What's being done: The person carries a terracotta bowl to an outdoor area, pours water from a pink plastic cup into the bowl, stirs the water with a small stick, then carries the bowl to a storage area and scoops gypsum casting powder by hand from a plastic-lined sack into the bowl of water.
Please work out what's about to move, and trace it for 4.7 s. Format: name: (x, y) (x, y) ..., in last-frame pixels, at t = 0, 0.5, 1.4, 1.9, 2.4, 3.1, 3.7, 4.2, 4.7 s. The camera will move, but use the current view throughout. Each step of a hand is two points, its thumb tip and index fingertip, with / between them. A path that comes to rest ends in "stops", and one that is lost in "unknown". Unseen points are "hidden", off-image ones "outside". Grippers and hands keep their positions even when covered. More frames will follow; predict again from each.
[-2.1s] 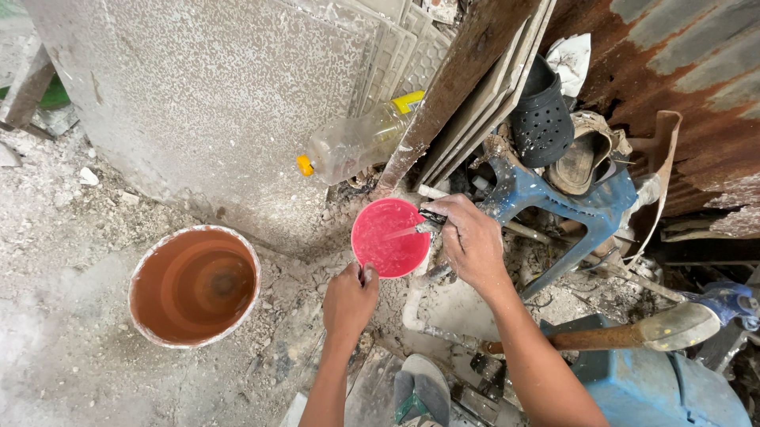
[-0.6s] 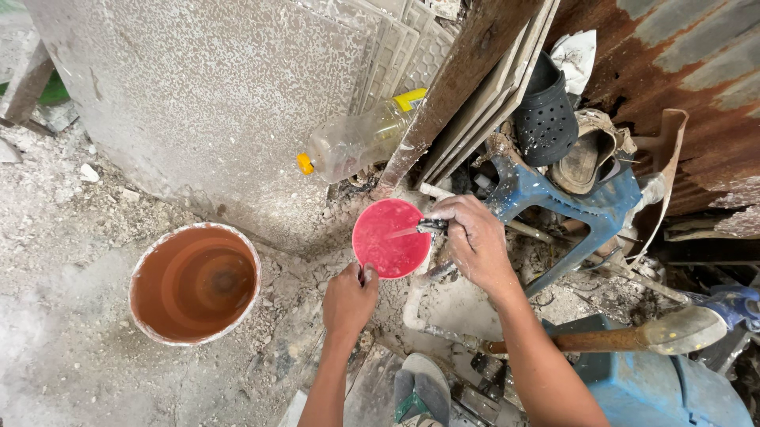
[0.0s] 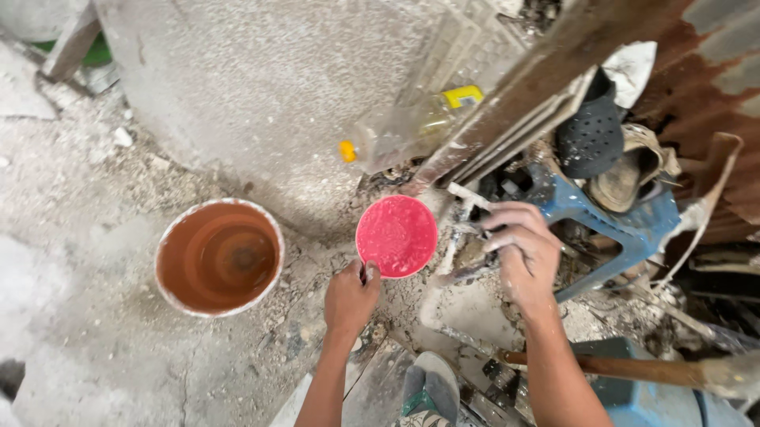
pink plastic dipper cup: (397, 236) (278, 248) (150, 325) (124, 305) (179, 258) (417, 232) (435, 228) (414, 227) (410, 226)
metal faucet handle: (470, 227) (470, 227) (470, 227) (470, 227) (470, 227) (470, 227) (467, 214) (461, 216) (459, 212)
left hand: (373, 263)/(364, 280) (269, 287)/(269, 306) (184, 352)/(175, 363) (178, 333)/(168, 334) (216, 299)/(198, 298) (395, 269)/(384, 267) (415, 268)/(402, 267) (391, 257)/(380, 270) (386, 253)/(373, 264)
right hand: (509, 246)/(489, 246) (349, 255)/(346, 267) (275, 283)/(269, 280) (299, 277)/(296, 279) (342, 258)/(331, 256) (485, 256)/(474, 234) (463, 220)/(475, 213) (480, 217)/(471, 208) (483, 220)/(464, 202)

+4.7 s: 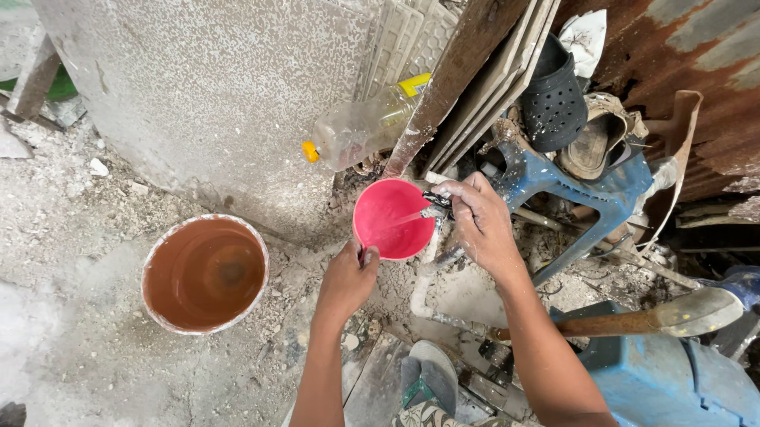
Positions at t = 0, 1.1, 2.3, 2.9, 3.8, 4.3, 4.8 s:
pink plastic dipper cup: (394, 219) (391, 219) (390, 223) (394, 224) (330, 219) (175, 275) (137, 314)
left hand: (374, 248)/(363, 261) (371, 248)/(360, 261) (369, 248)/(359, 263) (372, 249)/(363, 265) (321, 260)/(309, 267) (199, 306)/(187, 315) (183, 338)/(169, 338)
right hand: (461, 204)/(440, 189) (458, 201)/(438, 191) (460, 209)/(436, 201) (466, 219)/(451, 225) (476, 207)/(468, 229) (297, 275)/(293, 277) (305, 309)/(302, 307)

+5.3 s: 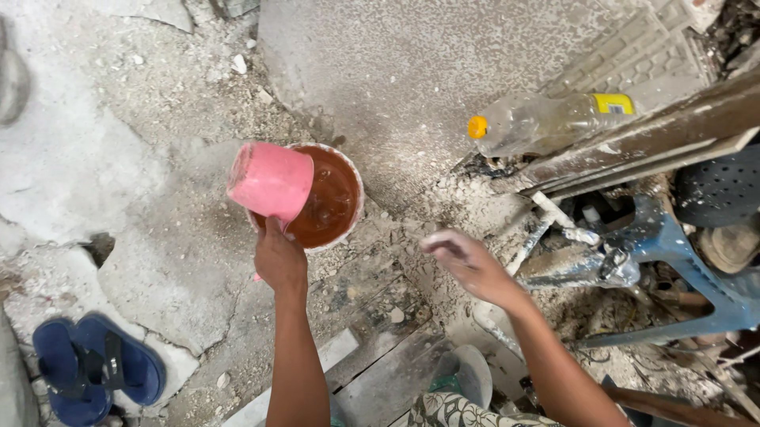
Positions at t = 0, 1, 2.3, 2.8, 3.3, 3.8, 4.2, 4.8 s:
pink plastic dipper cup: (272, 180) (525, 237) (513, 223) (511, 225) (508, 224) (505, 222) stops
left hand: (289, 235)/(279, 224) (498, 267)/(481, 262) (486, 250)/(465, 255) (484, 250)/(462, 254) (480, 246)/(463, 256) (477, 245)/(459, 254) (477, 245)/(461, 255) (471, 243)/(453, 252)
right hand: (435, 254)/(421, 244) (570, 215)/(578, 207) (599, 230)/(598, 210) (598, 241)/(589, 220) stops

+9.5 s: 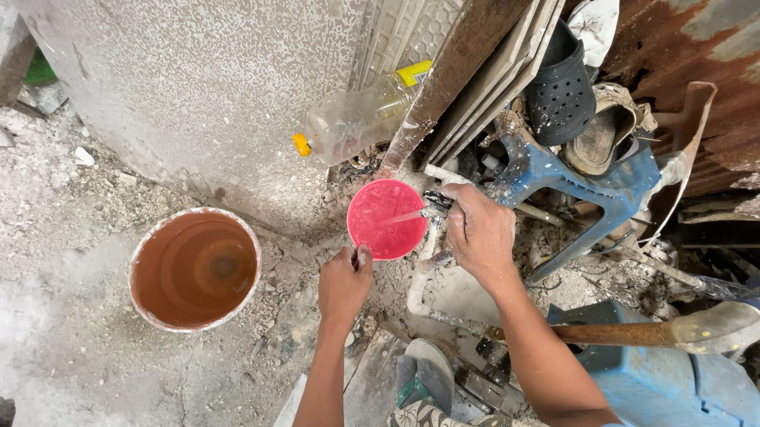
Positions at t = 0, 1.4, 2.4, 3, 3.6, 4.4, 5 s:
pink plastic dipper cup: (387, 219) (389, 222) (388, 228) (274, 310) (177, 368) (170, 291) (194, 250)
terracotta bowl with white-crusted rim: (195, 269) (195, 269) (195, 269) (195, 269) (189, 263) (317, 273) (367, 292)
left hand: (366, 249)/(359, 270) (369, 250)/(361, 272) (366, 254)/(358, 269) (256, 346)/(253, 367) (170, 412)/outside (173, 322)/(183, 334) (189, 264)/(199, 280)
right hand: (457, 206)/(448, 192) (461, 205)/(443, 192) (478, 213)/(459, 225) (286, 218)/(298, 212) (253, 264)/(247, 260) (390, 288)/(378, 268) (444, 318)/(433, 281)

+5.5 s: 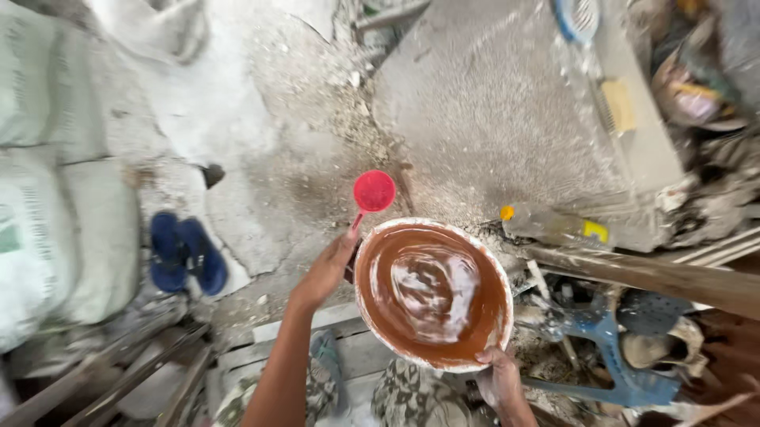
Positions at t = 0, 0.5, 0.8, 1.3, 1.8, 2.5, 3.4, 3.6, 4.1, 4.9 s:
terracotta bowl with white-crusted rim: (432, 294) (368, 380) hidden hidden hidden outside hidden outside outside outside
left hand: (352, 235)/(361, 245) (154, 319)/(150, 331) unknown
right hand: (479, 356)/(478, 325) (510, 358)/(499, 355) (451, 331)/(434, 282) outside outside outside outside outside outside outside

